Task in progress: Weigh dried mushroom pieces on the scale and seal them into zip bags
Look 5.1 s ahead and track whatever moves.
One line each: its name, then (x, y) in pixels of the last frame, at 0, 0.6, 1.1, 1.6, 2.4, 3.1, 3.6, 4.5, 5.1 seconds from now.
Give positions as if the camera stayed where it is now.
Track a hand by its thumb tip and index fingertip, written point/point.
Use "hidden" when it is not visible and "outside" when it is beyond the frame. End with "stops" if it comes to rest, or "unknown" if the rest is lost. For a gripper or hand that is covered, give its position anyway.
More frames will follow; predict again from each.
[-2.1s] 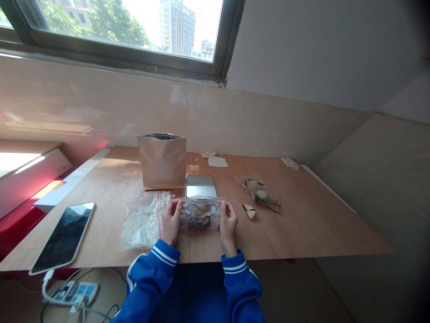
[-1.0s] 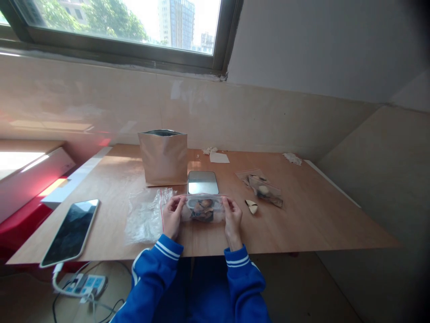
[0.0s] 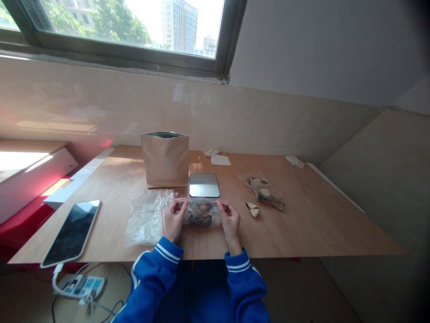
clear zip bag filled with dried pieces: (202, 213) (202, 213) (202, 215) (202, 216) (202, 217) (201, 218) (195, 218) stops
left hand: (188, 202)/(187, 201) (189, 203)/(188, 202) (192, 205)/(191, 204) (195, 207)/(195, 206) (195, 207)/(194, 207) (197, 209)/(197, 209) (194, 211)/(196, 210) (189, 206)/(191, 206) (174, 201)/(183, 205)
right hand: (218, 203)/(217, 202) (219, 204)/(217, 203) (217, 205)/(214, 204) (214, 205)/(214, 205) (212, 207)/(212, 208) (210, 208)/(209, 209) (200, 207)/(197, 212) (203, 206)/(203, 211) (211, 206)/(210, 209)

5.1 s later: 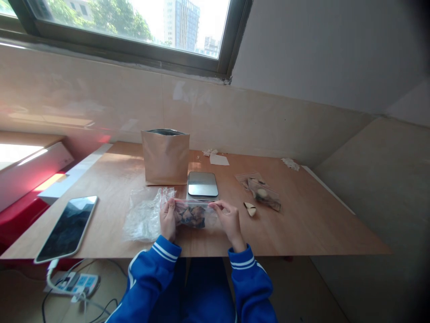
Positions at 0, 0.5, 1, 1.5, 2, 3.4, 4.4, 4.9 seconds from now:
clear zip bag filled with dried pieces: (193, 215) (227, 209) (269, 202) (263, 200) (270, 203) stops
brown kraft pouch with red label: (166, 158) (166, 158) (166, 158) (166, 158) (166, 158) (166, 158) (166, 187) (170, 189)
pale dried mushroom piece: (251, 209) (251, 209) (251, 209) (250, 202) hidden (205, 180) stops
left hand: (173, 198)/(182, 203) (178, 201)/(187, 210) (181, 202)/(187, 215) (184, 203)/(189, 216) (184, 202)/(189, 215) (162, 168)/(161, 155) (151, 197)/(155, 194) (167, 209)/(169, 204)
right hand: (210, 204)/(208, 207) (256, 188)/(243, 196) (287, 185)/(284, 191) (268, 191)/(264, 190) (247, 203)/(246, 196) (211, 190)/(205, 182) (160, 220)/(150, 206) unknown

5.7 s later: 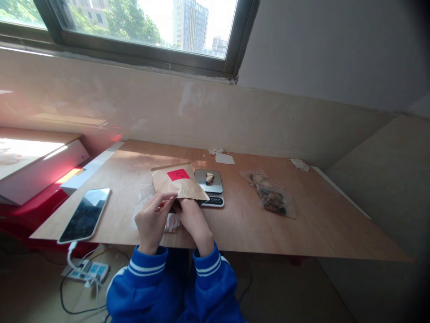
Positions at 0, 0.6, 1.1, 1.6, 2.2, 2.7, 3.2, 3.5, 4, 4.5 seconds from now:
dark round dried mushroom piece: hidden hidden (206, 204) (213, 184) (213, 180) stops
handful of dark dried mushroom pieces: hidden hidden hidden hidden hidden hidden hidden hidden (210, 184) (199, 180)
left hand: (173, 199)/(174, 196) (174, 197)/(175, 195) (170, 196)/(170, 194) (161, 197)/(161, 195) (166, 198)/(165, 197) (164, 199)/(165, 197) (166, 195)/(165, 193) (167, 187)/(167, 184) (155, 172)/(155, 169) (151, 174)/(152, 172)
right hand: (174, 201)/(166, 192) (184, 205)/(172, 201) (212, 203)/(206, 191) (214, 181)/(215, 179) (169, 205)/(160, 200) (165, 196)/(161, 188) (176, 210)/(166, 192) (179, 204)/(167, 191) (208, 185)/(208, 177) (203, 185)/(198, 170)

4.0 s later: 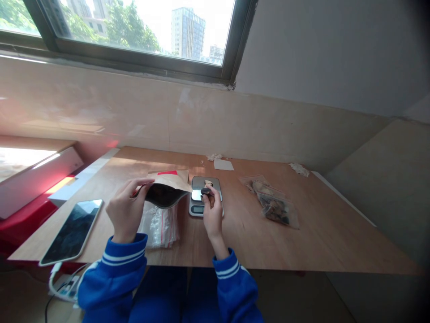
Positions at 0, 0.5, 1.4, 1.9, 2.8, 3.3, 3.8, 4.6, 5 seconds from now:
handful of dark dried mushroom pieces: (208, 196) (196, 190) (201, 191) stops
left hand: (148, 183)/(149, 180) (144, 185)/(145, 183) (144, 188)/(146, 186) (143, 189)/(146, 186) (149, 193)/(151, 190) (150, 207)/(152, 203) (154, 207)/(156, 203) (160, 203)/(161, 200) (152, 185)/(152, 183)
right hand: (206, 196)/(206, 187) (201, 194)/(196, 179) (217, 191)/(218, 181) (229, 195)/(226, 188) (179, 227)/(165, 217) unknown

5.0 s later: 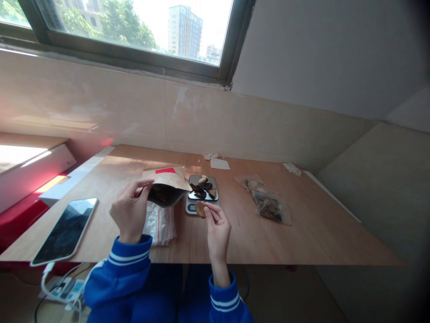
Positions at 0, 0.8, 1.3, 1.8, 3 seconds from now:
brown kraft pouch with red label: (167, 184) (158, 168) (157, 162) stops
dark brown dried mushroom piece: (200, 209) (196, 192) stops
black curled dried mushroom piece: hidden hidden (205, 191) (205, 191) (230, 198)
left hand: (150, 183)/(150, 181) (140, 158)/(125, 146) (161, 189)/(159, 187) (168, 202)/(170, 203) (168, 203)/(169, 204)
right hand: (207, 208)/(205, 205) (209, 198)/(204, 190) (230, 200)/(223, 195) (228, 199)/(221, 197) (237, 194)/(235, 195)

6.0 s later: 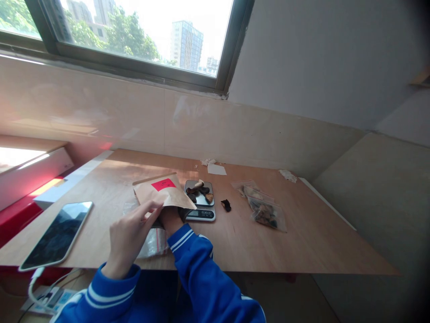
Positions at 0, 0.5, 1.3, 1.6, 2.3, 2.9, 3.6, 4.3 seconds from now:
brown kraft pouch with red label: (163, 193) (163, 191) (169, 188) (167, 187) (163, 186) (155, 169) (152, 164) (152, 164)
orange-brown dried mushroom piece: (210, 197) (210, 197) hidden hidden hidden (220, 206) stops
left hand: (158, 209)/(157, 209) (158, 203)/(157, 199) (158, 188)/(154, 185) (157, 189)/(153, 187) (152, 188)/(149, 186) (144, 162)/(126, 150) (161, 204)/(156, 213) (166, 206)/(163, 213)

